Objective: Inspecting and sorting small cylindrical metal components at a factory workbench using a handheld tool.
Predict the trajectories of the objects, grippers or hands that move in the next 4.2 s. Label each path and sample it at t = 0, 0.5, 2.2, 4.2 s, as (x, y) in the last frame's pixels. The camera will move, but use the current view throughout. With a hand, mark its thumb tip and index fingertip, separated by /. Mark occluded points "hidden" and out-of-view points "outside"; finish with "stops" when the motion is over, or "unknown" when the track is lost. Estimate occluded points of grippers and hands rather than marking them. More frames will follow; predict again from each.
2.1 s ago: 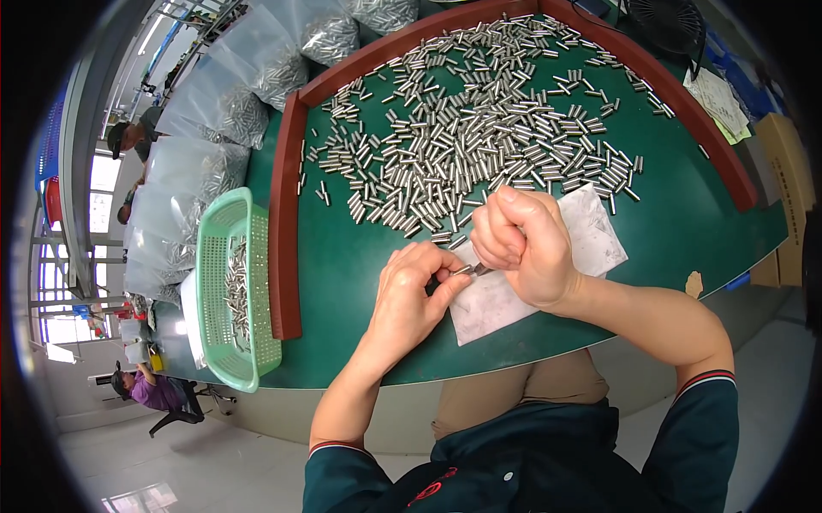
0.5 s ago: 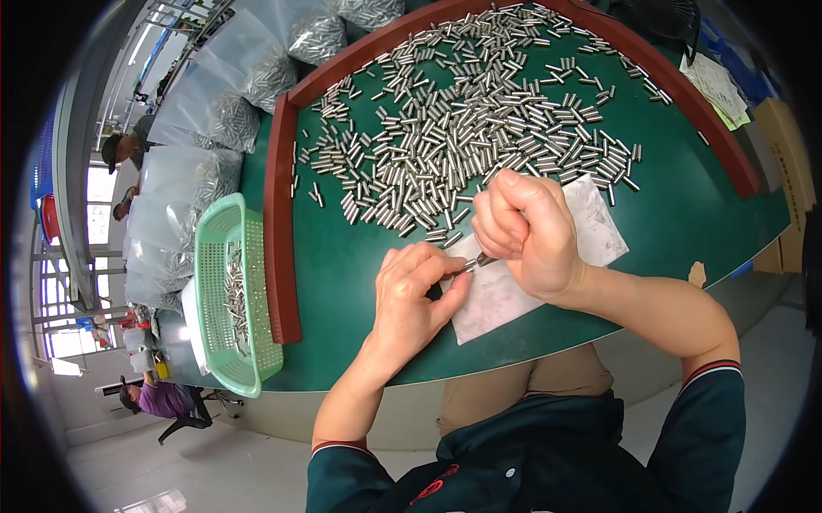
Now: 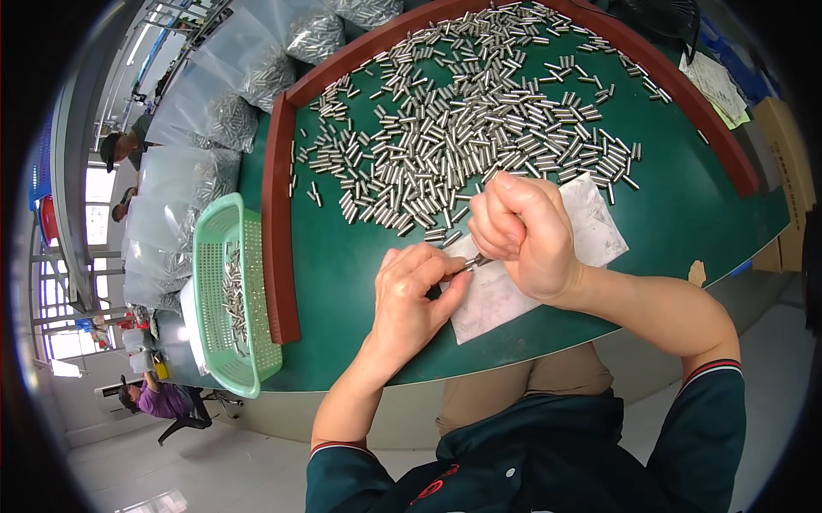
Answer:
small steel cylinder: (467, 264) (467, 265) (413, 232) (460, 266)
left hand: (460, 278)/(454, 272) (458, 278)/(455, 272) (409, 236)/(421, 227) (426, 245)/(420, 247)

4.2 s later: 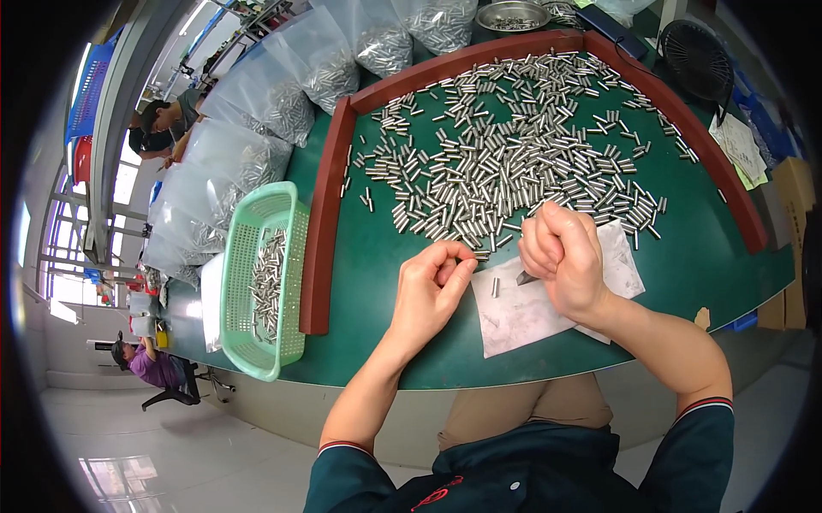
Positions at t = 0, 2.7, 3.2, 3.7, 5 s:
small steel cylinder: hidden hidden hidden (428, 272) (438, 254)
left hand: (469, 264)/(463, 264) (465, 272)/(462, 268) (436, 280)/(430, 269) (417, 277)/(413, 271) (434, 260)/(437, 252)

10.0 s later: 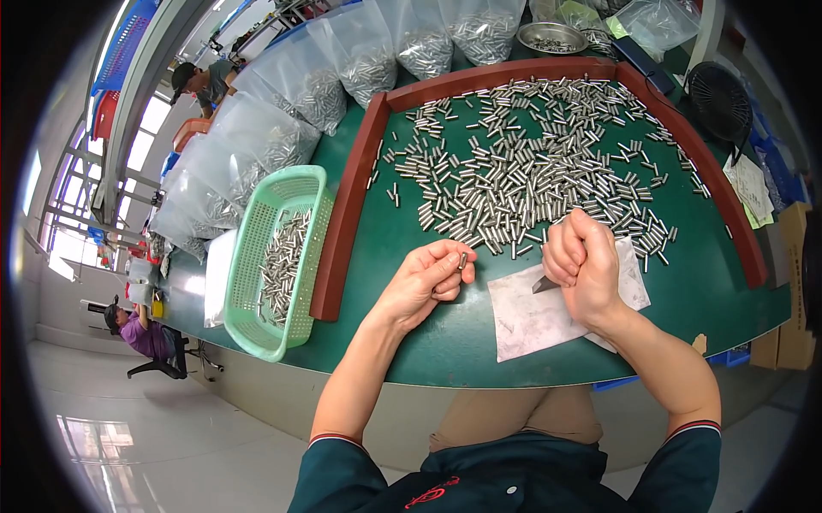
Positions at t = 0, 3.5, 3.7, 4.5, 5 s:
small metal blade tool: (543, 285) hidden (542, 285) (534, 287) (527, 289)
small steel cylinder: hidden (465, 254) (490, 276) (508, 295) (509, 295)
left hand: (456, 254)/(467, 258) (459, 257)/(469, 253) (484, 281)/(479, 278) (501, 302)/(494, 298) (502, 301)/(495, 298)

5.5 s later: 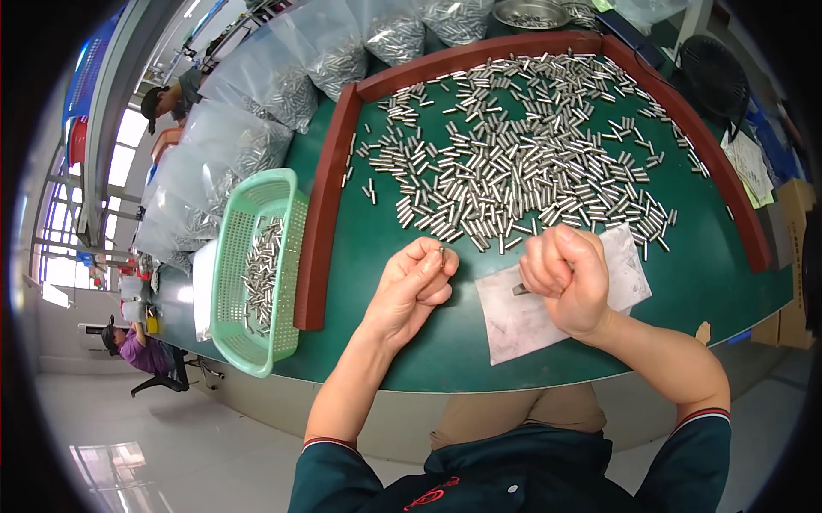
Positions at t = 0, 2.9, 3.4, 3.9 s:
left hand: (436, 252)/(446, 251) (452, 244)/(444, 235) (434, 247)/(439, 245) (437, 250)/(446, 243)
right hand: (558, 227)/(567, 279) (560, 207)/(570, 261) stops

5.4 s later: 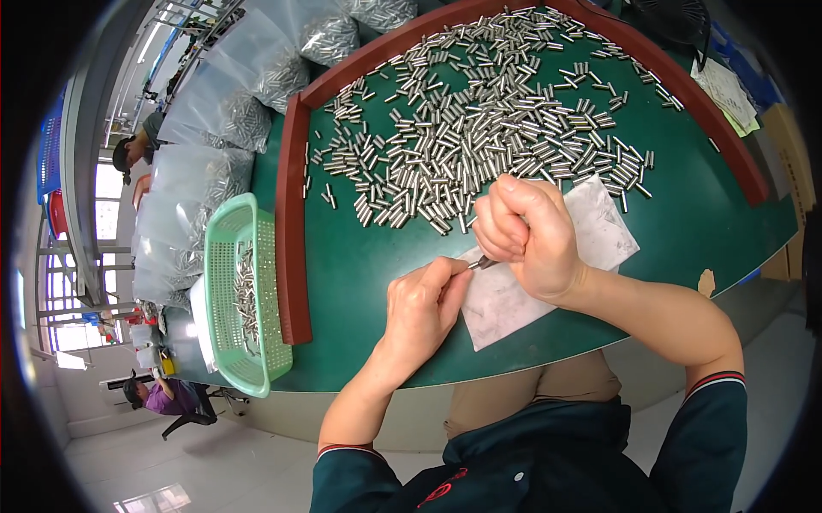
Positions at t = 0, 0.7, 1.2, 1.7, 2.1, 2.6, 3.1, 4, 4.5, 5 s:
small steel cylinder: (473, 265) (473, 264) (409, 245) hidden hidden hidden hidden hidden hidden hidden
left hand: (462, 277)/(455, 274) (463, 274)/(456, 273) (401, 247)/(403, 253) (358, 244)/(382, 252) (210, 283)/(210, 281) (363, 225)/(357, 216) (360, 235)/(356, 223) (374, 230)/(372, 221) (370, 225)/(370, 215) (353, 219)/(368, 211)

